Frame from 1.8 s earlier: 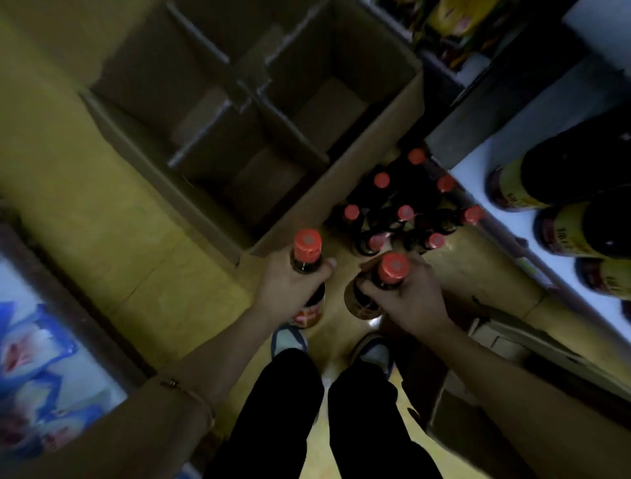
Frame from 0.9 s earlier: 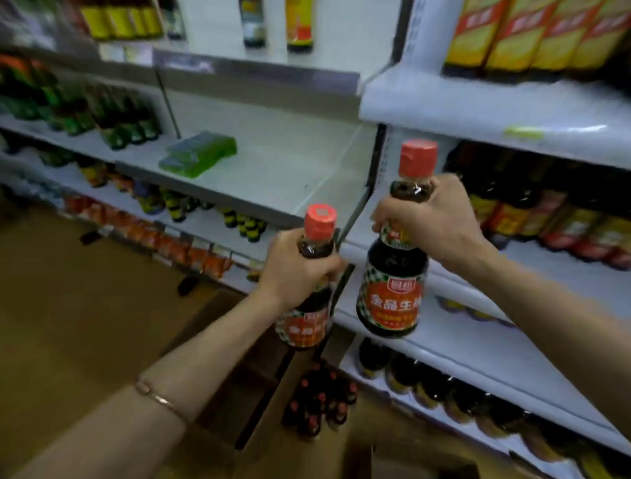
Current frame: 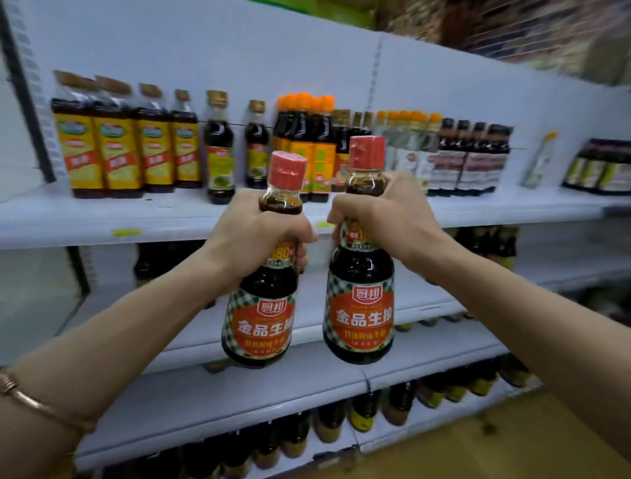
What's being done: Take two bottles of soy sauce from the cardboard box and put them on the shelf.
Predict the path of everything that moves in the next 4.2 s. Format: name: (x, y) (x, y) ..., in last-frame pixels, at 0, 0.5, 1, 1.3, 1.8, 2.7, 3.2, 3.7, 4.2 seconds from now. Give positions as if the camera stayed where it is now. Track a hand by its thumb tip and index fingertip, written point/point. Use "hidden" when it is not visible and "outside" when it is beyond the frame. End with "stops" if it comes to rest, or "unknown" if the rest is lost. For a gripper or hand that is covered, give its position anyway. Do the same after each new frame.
red-capped soy sauce bottle: (269, 269) (524, 270) (603, 226) (618, 212) (615, 183) (525, 172) (509, 169) (494, 167) (487, 167)
red-capped soy sauce bottle: (361, 262) (619, 273) outside outside outside (551, 171) (523, 168) stops
left hand: (316, 234)/(306, 241) (571, 238)/(569, 240) outside outside outside (535, 160)/(539, 159) (518, 155)/(519, 150) (504, 153)/(501, 148) (502, 153)/(490, 145)
right hand: (329, 211)/(342, 218) (596, 219)/(593, 225) outside outside outside (544, 158)/(545, 159) (520, 154)/(518, 158) (514, 156)/(516, 157) (516, 163)/(515, 158)

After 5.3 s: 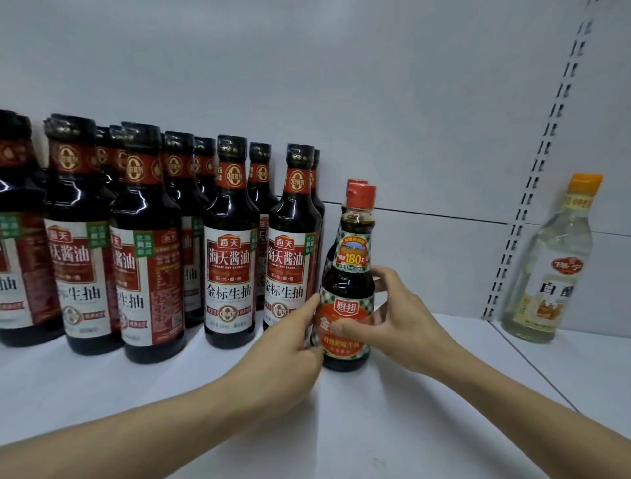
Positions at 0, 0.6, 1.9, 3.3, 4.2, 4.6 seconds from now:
left hand: (321, 346)/(341, 283) (307, 346)/(335, 310) unknown
right hand: (329, 322)/(355, 269) (341, 302)/(372, 271) unknown

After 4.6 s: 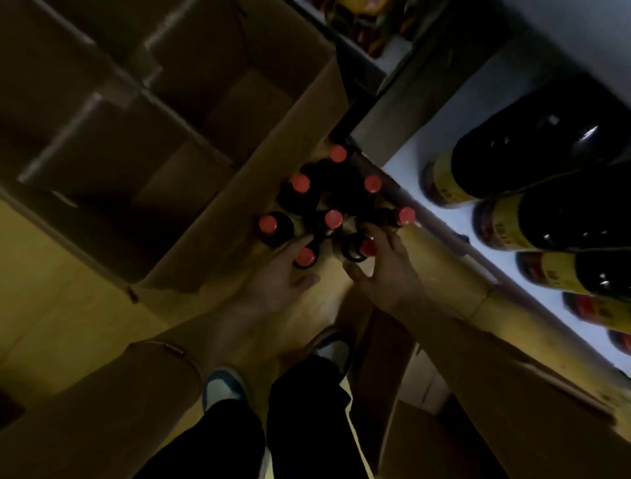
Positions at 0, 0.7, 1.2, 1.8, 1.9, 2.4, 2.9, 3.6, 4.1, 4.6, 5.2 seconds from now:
red-capped soy sauce bottle: (306, 254) (305, 254) (288, 291) hidden hidden hidden hidden hidden hidden hidden hidden
red-capped soy sauce bottle: (357, 248) (358, 248) (407, 273) hidden hidden hidden hidden hidden hidden hidden hidden
left hand: (317, 273)/(312, 233) (330, 261)/(316, 252) (352, 256)/(293, 281) unknown
right hand: (343, 263)/(363, 220) (344, 248)/(352, 239) (405, 238)/(422, 242) unknown

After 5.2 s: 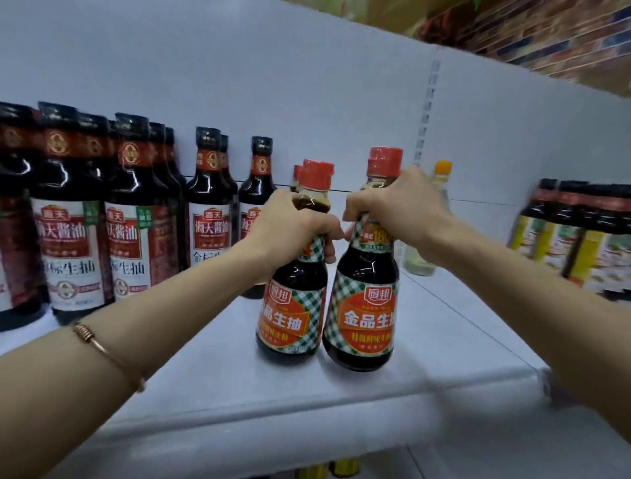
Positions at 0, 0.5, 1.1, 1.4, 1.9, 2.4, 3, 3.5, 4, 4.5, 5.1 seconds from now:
red-capped soy sauce bottle: (300, 272) (295, 263) (297, 262) (310, 259) (308, 257) (303, 255) (306, 254) (308, 254) (308, 254) hidden hidden
red-capped soy sauce bottle: (368, 269) (374, 257) (366, 267) (358, 272) (343, 276) (327, 276) (347, 283) (359, 286) (341, 328) hidden hidden
left hand: (335, 233)/(329, 240) (333, 232)/(322, 225) (312, 306)/(299, 249) (325, 298)/(317, 255) (308, 318)/(302, 276) (299, 314)/(300, 282) (328, 341)/(329, 289) (329, 351)/(299, 319) outside unknown
right hand: (341, 214)/(355, 218) (337, 243)/(345, 241) (343, 296)/(344, 246) (344, 309)/(344, 256) (326, 343)/(330, 271) (315, 340)/(323, 282) (328, 366)/(325, 294) (337, 369)/(329, 312) outside unknown

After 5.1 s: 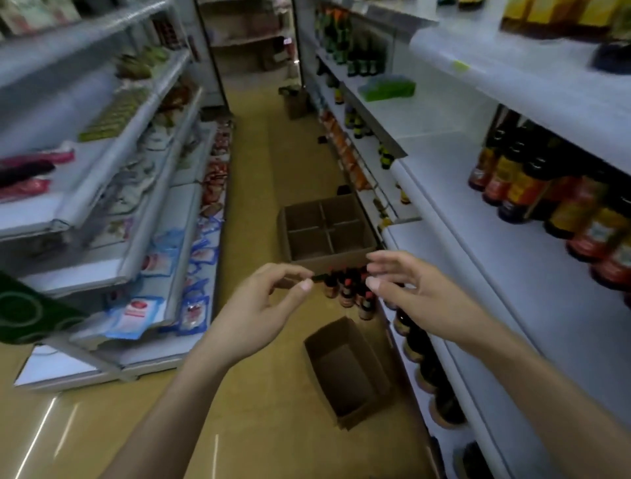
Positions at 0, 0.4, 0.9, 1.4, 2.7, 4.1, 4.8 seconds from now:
red-capped soy sauce bottle: (347, 293) (347, 293) (347, 293) (347, 293) (347, 294) (335, 175) (342, 139)
red-capped soy sauce bottle: (367, 305) (367, 305) (367, 305) (367, 305) (368, 306) (354, 178) (318, 173)
left hand: (311, 284)/(319, 274) (272, 218)/(278, 211) (279, 178)/(283, 177) (312, 193)/(317, 192) (347, 293)/(352, 287) (342, 159)/(340, 164) (333, 120)/(328, 116)
right hand: (368, 278)/(363, 251) (320, 206)/(319, 195) (311, 176)/(317, 173) (341, 193)/(346, 196) (361, 299)/(369, 302) (351, 164)/(355, 162) (323, 87)/(339, 127)

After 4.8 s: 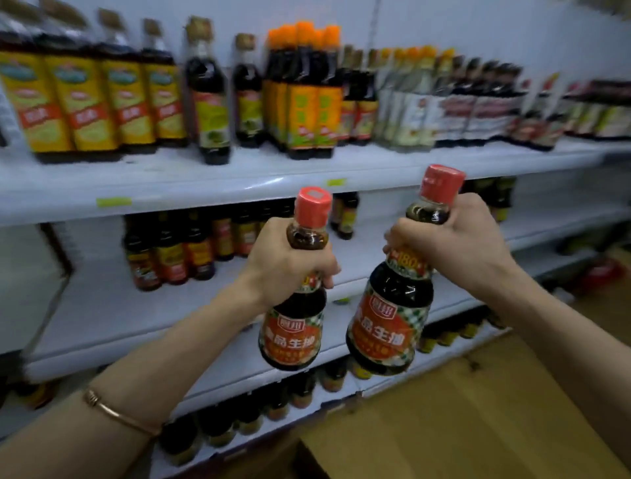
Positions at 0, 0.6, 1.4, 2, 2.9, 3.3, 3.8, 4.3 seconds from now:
red-capped soy sauce bottle: (299, 288) (622, 205) (625, 142) (630, 124) (581, 119) (572, 120) (579, 118) (541, 117)
red-capped soy sauce bottle: (402, 281) outside outside outside (591, 119) (590, 118) (594, 118) (568, 119)
left hand: (338, 264)/(329, 268) outside outside outside (579, 108)/(584, 109) (574, 110)/(565, 108) (576, 132)/(569, 110) (541, 129)/(529, 118)
right hand: (388, 229)/(405, 238) outside outside outside (584, 102)/(582, 105) (577, 108)/(578, 112) (584, 130)/(575, 114) (561, 130)/(552, 120)

